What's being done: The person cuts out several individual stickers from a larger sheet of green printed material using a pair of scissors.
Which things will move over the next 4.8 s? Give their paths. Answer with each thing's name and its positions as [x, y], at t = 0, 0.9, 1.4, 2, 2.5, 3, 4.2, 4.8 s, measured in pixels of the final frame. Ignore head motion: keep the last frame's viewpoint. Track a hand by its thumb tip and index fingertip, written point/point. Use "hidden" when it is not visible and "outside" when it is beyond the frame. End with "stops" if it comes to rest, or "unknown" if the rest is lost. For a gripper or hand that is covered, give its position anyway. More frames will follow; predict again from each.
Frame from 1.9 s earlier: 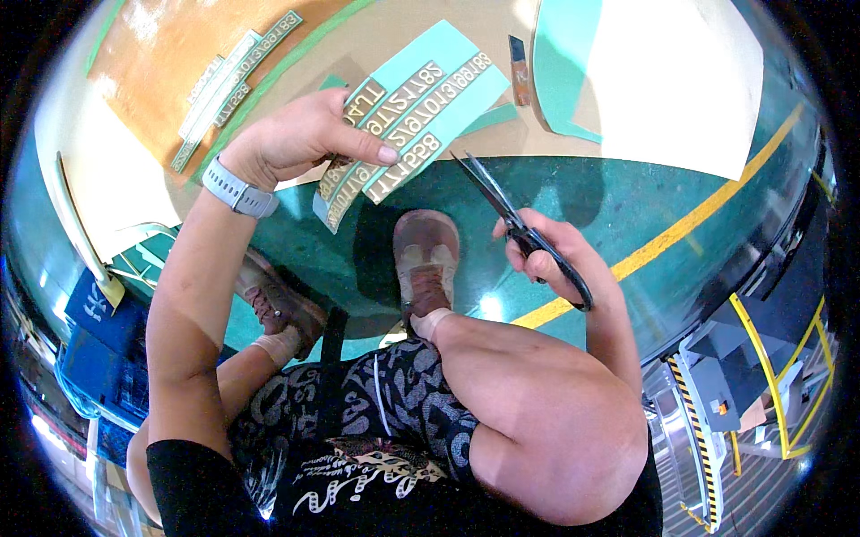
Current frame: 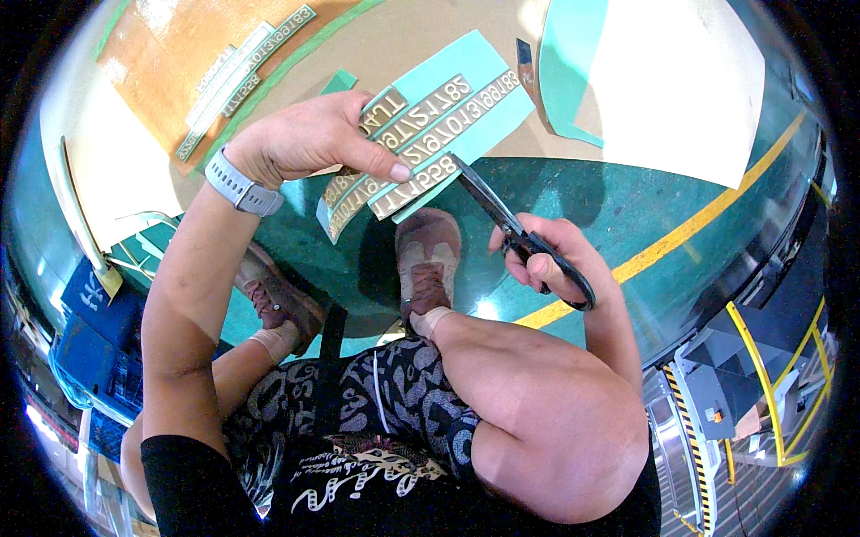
black scissors: [515, 231] [516, 233] [516, 236] [517, 236] [507, 232] [606, 152] [498, 231] [505, 222]
green sticker sheet with printed numbers: [423, 130] [422, 125] [422, 129] [423, 130] [408, 131] [403, 145] [460, 66] [458, 62]
left hand: [407, 182]/[428, 140] [410, 178]/[430, 138] [407, 183]/[427, 140] [410, 183]/[431, 140] [401, 176]/[422, 139] [389, 186]/[396, 171] [460, 132]/[462, 133] [462, 130]/[466, 133]
right hand: [543, 267]/[503, 248] [497, 272]/[507, 246] [496, 278]/[500, 239] [493, 274]/[504, 243] [481, 265]/[500, 240] [564, 179]/[571, 139] [491, 247]/[487, 238] [492, 236]/[494, 233]

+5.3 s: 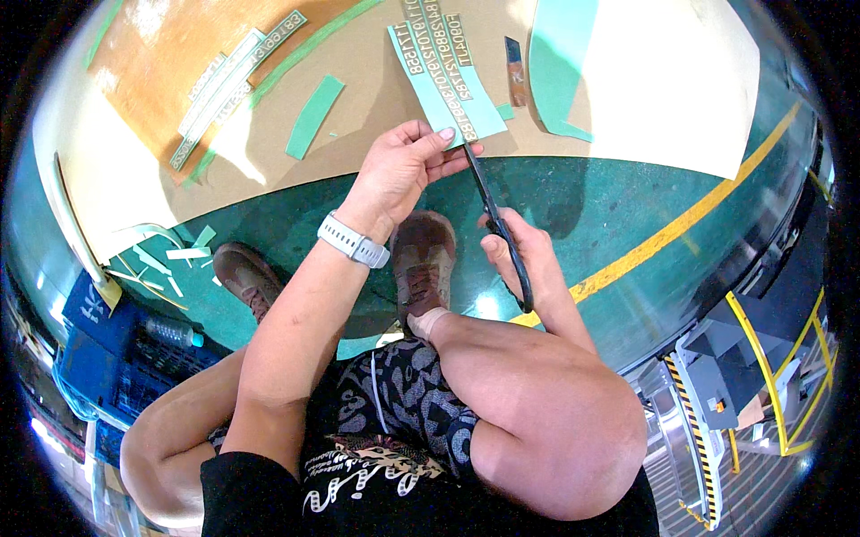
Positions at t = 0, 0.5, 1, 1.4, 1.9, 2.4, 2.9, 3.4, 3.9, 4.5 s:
black scissors: [496, 222] [497, 218] [494, 215] [493, 216] [489, 211] stops
right hand: [476, 239]/[487, 226] [485, 232]/[486, 234] [489, 227]/[481, 233] [484, 230]/[481, 238] [479, 222]/[484, 239] [475, 217]/[480, 235] [472, 221]/[479, 238] stops

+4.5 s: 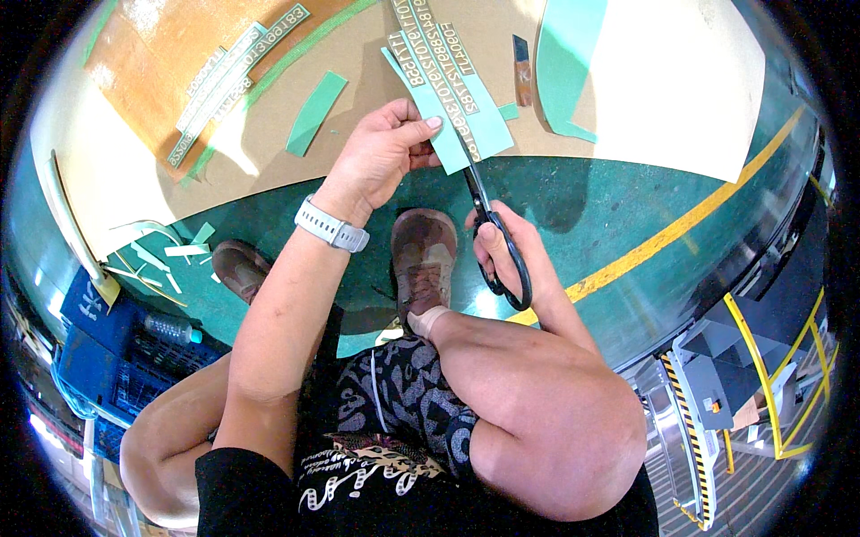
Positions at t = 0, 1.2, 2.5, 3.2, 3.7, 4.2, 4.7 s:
black scissors: [486, 213] [482, 208] [482, 207] [481, 205] [483, 203] [482, 200] [479, 194]
left hand: [437, 118]/[439, 118] [432, 124]/[437, 121] [426, 103]/[437, 97] [429, 107]/[440, 100] [430, 106]/[442, 102] [437, 106]/[447, 105] [436, 118]/[446, 116]
right hand: [476, 225]/[477, 235] [469, 217]/[474, 230] [468, 225]/[473, 228] [464, 223]/[475, 229] [466, 215]/[475, 226] [464, 210]/[475, 224] [461, 206]/[472, 222]

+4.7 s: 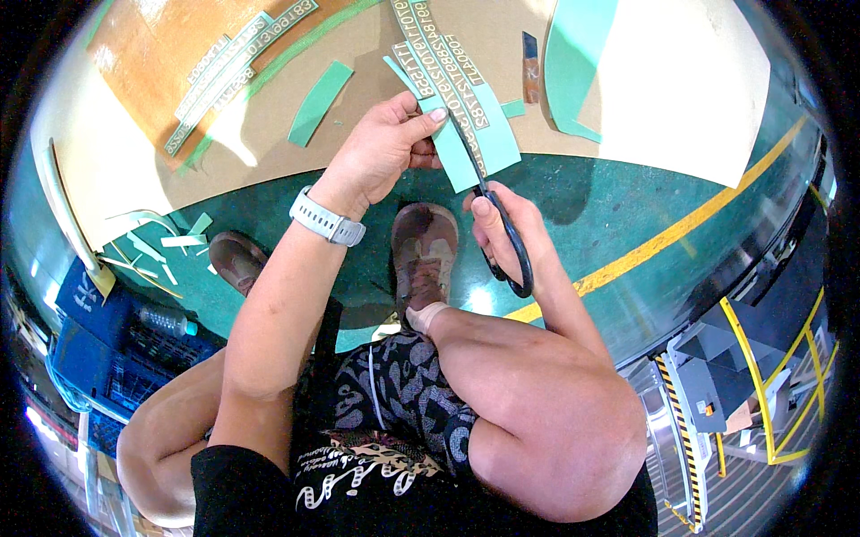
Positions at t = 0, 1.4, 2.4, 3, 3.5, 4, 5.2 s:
black scissors: [484, 189] [480, 185] [482, 195] [481, 193] [478, 193] [485, 242] [491, 99]
green sticker sheet with printed numbers: [449, 85] [443, 89] [432, 88] [433, 88] [433, 86] [417, 80] [425, 80]
blank green offcut strip: [456, 154] [448, 163] [441, 164] [442, 164] [440, 160] [422, 157] [369, 155]
left hand: [442, 111]/[452, 109] [441, 119]/[452, 112] [417, 96]/[428, 96] [421, 98]/[430, 96] [420, 95]/[429, 94] [413, 96]/[419, 90] [423, 124]/[428, 118]
right hand: [466, 201]/[475, 217] [461, 195]/[472, 211] [450, 216]/[475, 213] [454, 214]/[477, 215] [452, 216]/[475, 213] [468, 264]/[489, 245] [463, 112]/[473, 84]

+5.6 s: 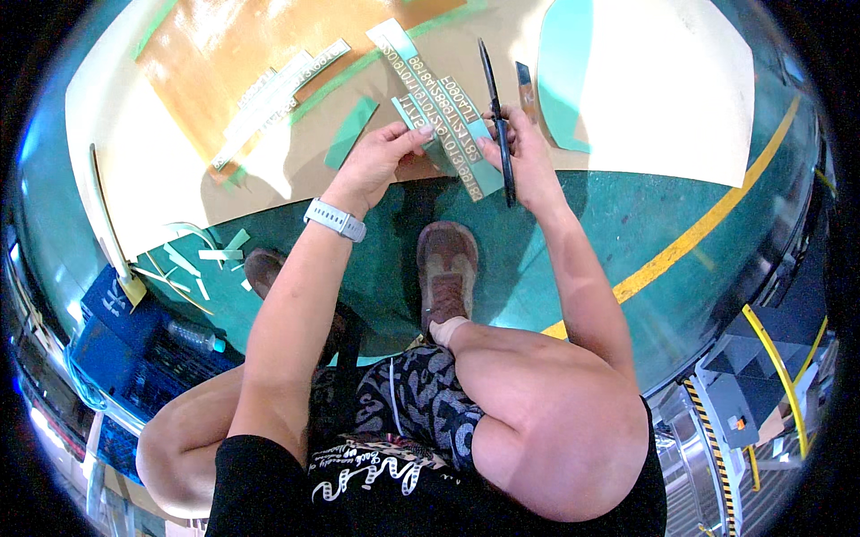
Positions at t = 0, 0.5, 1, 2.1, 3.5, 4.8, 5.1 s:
black scissors: [500, 126] [519, 189] [499, 211] [492, 203] [538, 177] [504, 206] [503, 204]
blank green offcut strip: [441, 156] [457, 159] [459, 162] [448, 178] [495, 193] [514, 136] [516, 135]
left hand: [426, 131]/[431, 134] [442, 132]/[445, 135] [442, 137]/[445, 141] [433, 140]/[438, 143] [476, 148]/[478, 143] [466, 136]/[473, 129] [467, 134]/[473, 128]
right hand: [479, 140]/[493, 114] [501, 200]/[510, 181] [498, 214]/[487, 228] [483, 213]/[489, 223] [500, 203]/[516, 180] [497, 209]/[494, 228] [494, 208]/[492, 225]

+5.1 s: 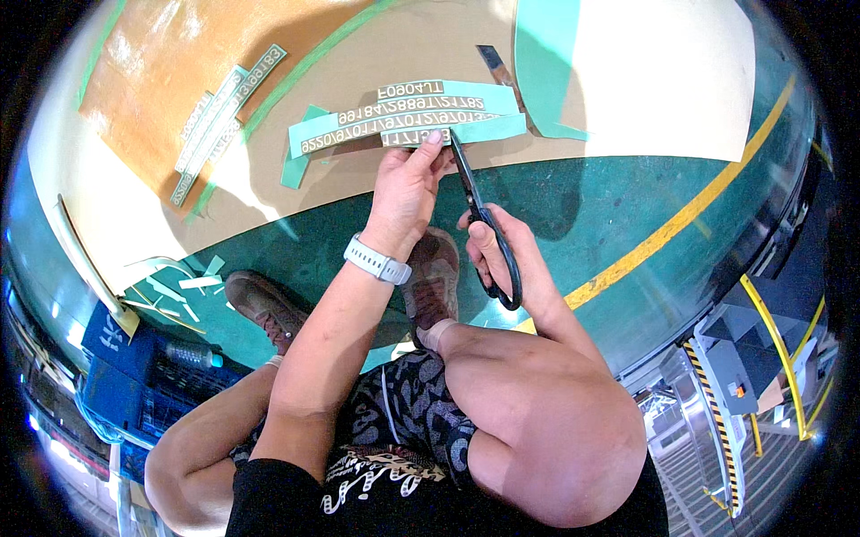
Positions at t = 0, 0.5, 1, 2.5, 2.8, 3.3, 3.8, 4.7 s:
black scissors: [478, 212] [477, 209] [476, 207] [474, 209] [503, 206] [522, 164] [592, 163] [507, 132]
green sticker sheet with printed numbers: [402, 114] [402, 116] [400, 113] [405, 114] [400, 114] [401, 130] [381, 113] [421, 123]
blank green offcut strip: [490, 129] [492, 127] [497, 125] [496, 116] [482, 119] [468, 167] [556, 70] [556, 70]
left hand: [432, 134]/[439, 123] [436, 133]/[443, 119] [437, 130]/[446, 117] [440, 128]/[449, 116] [432, 129]/[438, 118] [426, 158]/[427, 150] [370, 150]/[380, 129] [400, 151]/[401, 155]
right hand: [467, 222]/[468, 234] [461, 223]/[470, 233] [458, 220]/[466, 223] [456, 221]/[461, 225] [488, 222]/[481, 214] [486, 158]/[495, 152] [569, 145]/[567, 137] [457, 157]/[481, 126]

